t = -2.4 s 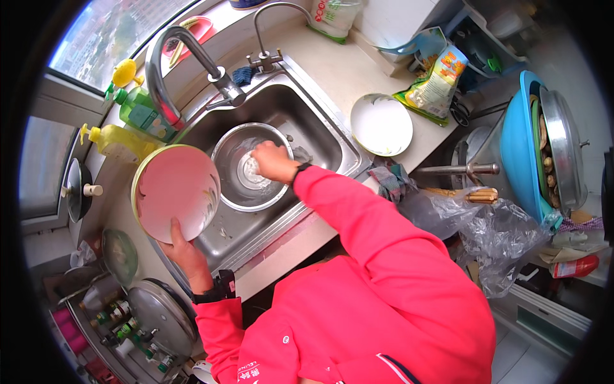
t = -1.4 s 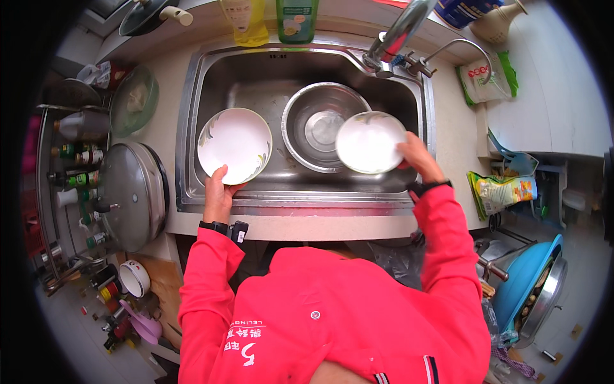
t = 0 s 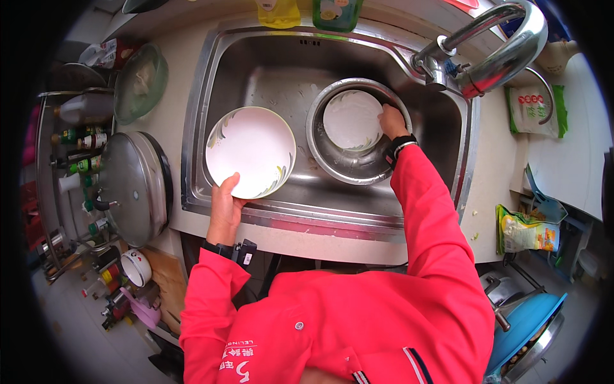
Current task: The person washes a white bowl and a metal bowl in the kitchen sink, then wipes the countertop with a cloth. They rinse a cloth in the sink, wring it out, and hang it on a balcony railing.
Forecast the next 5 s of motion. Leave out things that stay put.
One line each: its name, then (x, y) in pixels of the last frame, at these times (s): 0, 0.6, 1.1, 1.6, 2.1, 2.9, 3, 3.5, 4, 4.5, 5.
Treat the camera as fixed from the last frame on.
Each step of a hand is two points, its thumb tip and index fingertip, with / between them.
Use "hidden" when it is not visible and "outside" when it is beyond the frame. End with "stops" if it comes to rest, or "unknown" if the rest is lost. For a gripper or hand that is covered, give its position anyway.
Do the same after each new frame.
stack of white floral bowls: (250, 153) (256, 151) (260, 151) (277, 146) (281, 166) (328, 130) (341, 125) (404, 132) (408, 128) (411, 137) (411, 138)
white floral bowl: (353, 121) (356, 143) (367, 119) (385, 123) (312, 144) (341, 140) (352, 136) (412, 158) (412, 153) (414, 159) (414, 160)
left hand: (237, 174)/(238, 165) (240, 172)/(241, 162) (242, 169)/(243, 159) (254, 161)/(254, 149) (254, 153)/(265, 150) (334, 149)/(314, 123) (339, 145)/(334, 106) (385, 154)/(406, 102) (373, 150)/(400, 98) (372, 162)/(405, 110) (384, 171)/(421, 116)
right hand: (381, 113)/(383, 111) (381, 140)/(379, 139) (400, 113)/(397, 102) (428, 120)/(428, 112) (355, 130)/(349, 116) (349, 127)/(341, 120) (363, 119)/(350, 110) (434, 140)/(400, 102) (434, 142)/(397, 102) (413, 121)/(391, 99) (409, 123)/(392, 100)

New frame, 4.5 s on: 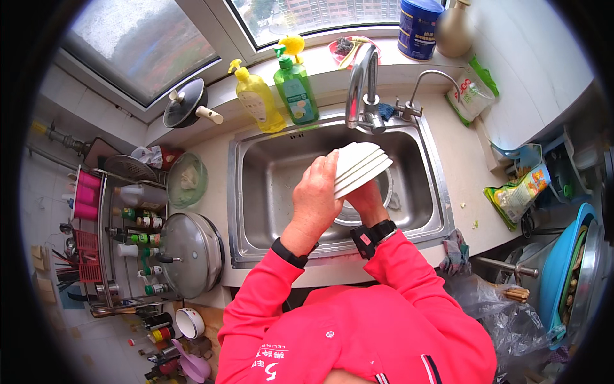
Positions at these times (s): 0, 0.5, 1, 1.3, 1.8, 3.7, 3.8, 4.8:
stack of white floral bowls: (360, 167) (361, 168) (366, 163) (342, 157) (246, 292) outside outside outside
white floral bowl: (366, 179) (368, 180) (381, 174) (359, 161) (251, 278) outside outside outside
left hand: (338, 189)/(336, 151) (344, 190)/(339, 149) (346, 180)/(343, 149) (331, 180)/(320, 152) (252, 300)/(243, 286) outside outside outside
right hand: (364, 159)/(346, 152) (367, 162)/(351, 153) (371, 156)/(354, 148) (357, 151)/(340, 148) (293, 188)/(278, 192) outside outside outside

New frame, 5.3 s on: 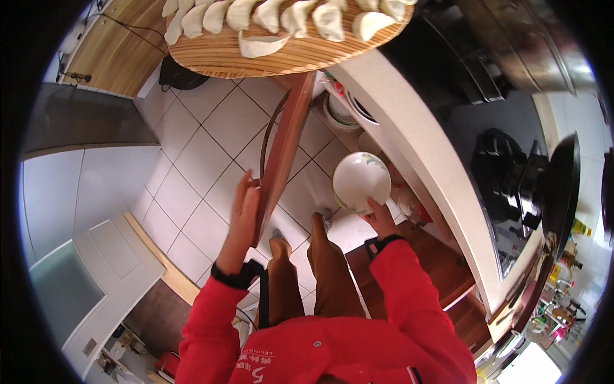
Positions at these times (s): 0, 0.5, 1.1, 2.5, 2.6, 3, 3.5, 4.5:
stack of white floral bowls: (362, 182) (339, 122) hidden (345, 113) stops
white floral bowl: (362, 182) (340, 123) hidden hidden hidden hidden hidden hidden
stack of small white bowls: (520, 318) (520, 318) (520, 318) (520, 318) (520, 318) (520, 318) (520, 318) (512, 337)
wooden cabinet door with handle: (422, 274) (422, 274) (422, 274) (422, 274) (422, 274) (419, 270) (429, 250) (428, 255)
wooden cabinet door with handle: (285, 154) (263, 124) (256, 123) (376, 254) (405, 303) (441, 289) stops
left hand: (258, 187)/(253, 171) (236, 199)/(236, 190) (232, 199)/(230, 189) (372, 231)/(352, 209) (400, 266)/(387, 244) (395, 266)/(395, 253) (421, 245)/(415, 232) (409, 247)/(400, 251)
right hand: (370, 198)/(368, 191) (345, 129)/(351, 124) (350, 130)/(352, 126) (314, 365)/(312, 364) (311, 364)/(310, 363) (382, 371)/(382, 367) (449, 357)/(446, 354) (504, 338)/(505, 332)

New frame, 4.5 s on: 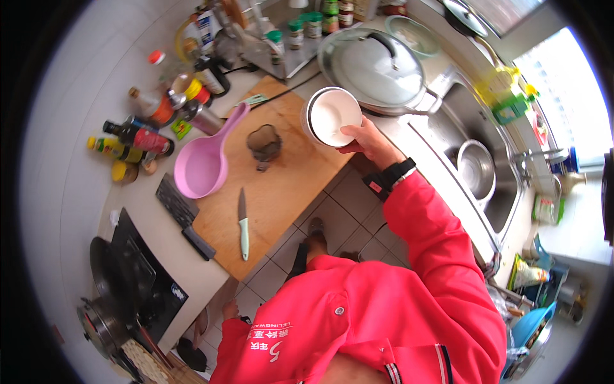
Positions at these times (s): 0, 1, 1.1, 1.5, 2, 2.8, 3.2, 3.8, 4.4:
stack of small white bowls: (332, 117) (547, 155) (542, 149) (440, 186) (336, 296) (307, 347) (247, 356) (216, 350) (218, 352)
wooden cabinet door with handle: (190, 367) (190, 367) (190, 367) (190, 367) (177, 351) (195, 359) (191, 358) (195, 366) (195, 366)
left hand: (233, 297)/(236, 304) (248, 320)/(241, 320) (246, 324)/(243, 326) (218, 342)/(213, 344) (191, 328)/(188, 321) (224, 375)/(214, 370) (215, 369)/(201, 368) (221, 379)/(220, 379) (226, 349)/(223, 347)
right hand: (345, 128)/(341, 117) (550, 159)/(561, 152) (547, 155)/(557, 147) (456, 177)/(461, 163) (356, 285)/(357, 273) (320, 339)/(320, 331) (258, 349)/(257, 342) (221, 343)/(221, 336) (211, 342)/(211, 334)

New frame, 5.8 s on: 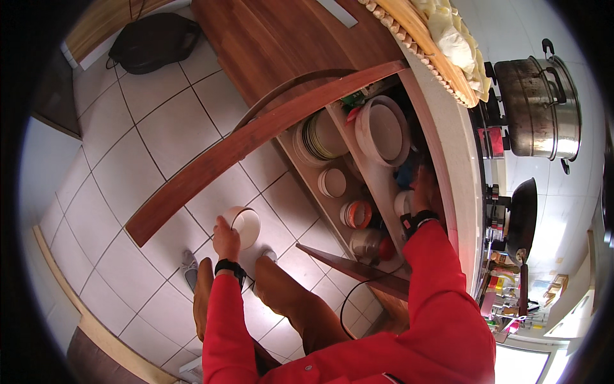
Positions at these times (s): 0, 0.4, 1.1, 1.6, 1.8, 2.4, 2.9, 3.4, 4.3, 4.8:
stack of small white bowls: (241, 228) (247, 229) (237, 232) (258, 230) (271, 226) (328, 199) (354, 199) (348, 203) hidden hidden
left hand: (231, 229)/(223, 221) (237, 229)/(230, 221) (225, 229)/(221, 221) (246, 227)/(238, 216) (259, 222)/(250, 210) (324, 197)/(306, 184) (363, 180)/(344, 182) (351, 198)/(330, 191) (181, 258)/(170, 253) (142, 332)/(136, 330)
right hand: (422, 167)/(421, 166) (416, 143)/(425, 140) (409, 132)/(416, 129) (398, 156)/(405, 150) (385, 172)/(392, 163) (344, 206)/(339, 204) (359, 213)/(355, 206) (363, 211)/(354, 211) (392, 145)/(384, 148) (381, 138)/(374, 139)

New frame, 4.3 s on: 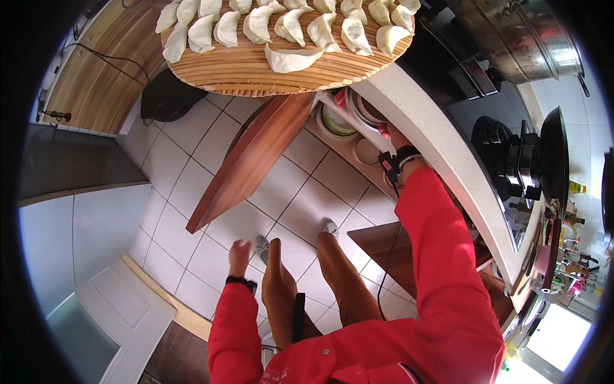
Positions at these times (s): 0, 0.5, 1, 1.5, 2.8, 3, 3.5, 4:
wooden cabinet door with handle: (393, 254) (393, 254) (393, 254) (393, 254) (435, 242) (446, 247) (458, 257) (458, 257)
wooden cabinet door with handle: (251, 158) (251, 158) (251, 158) (272, 153) (350, 130) (350, 130) (350, 130) hidden
left hand: (249, 243)/(241, 241) (223, 304)/(219, 305) (195, 265)/(194, 267) (219, 173)/(211, 167) (406, 234)/(379, 225) (428, 248)/(411, 242) (469, 284)/(470, 269) (497, 312)/(495, 309)
right hand: (387, 111)/(384, 114) (377, 106)/(375, 109) (395, 195)/(390, 186) (399, 357)/(395, 357) (372, 371)/(369, 368) (388, 371)/(387, 369) (467, 370)/(467, 368) (481, 367)/(480, 366)

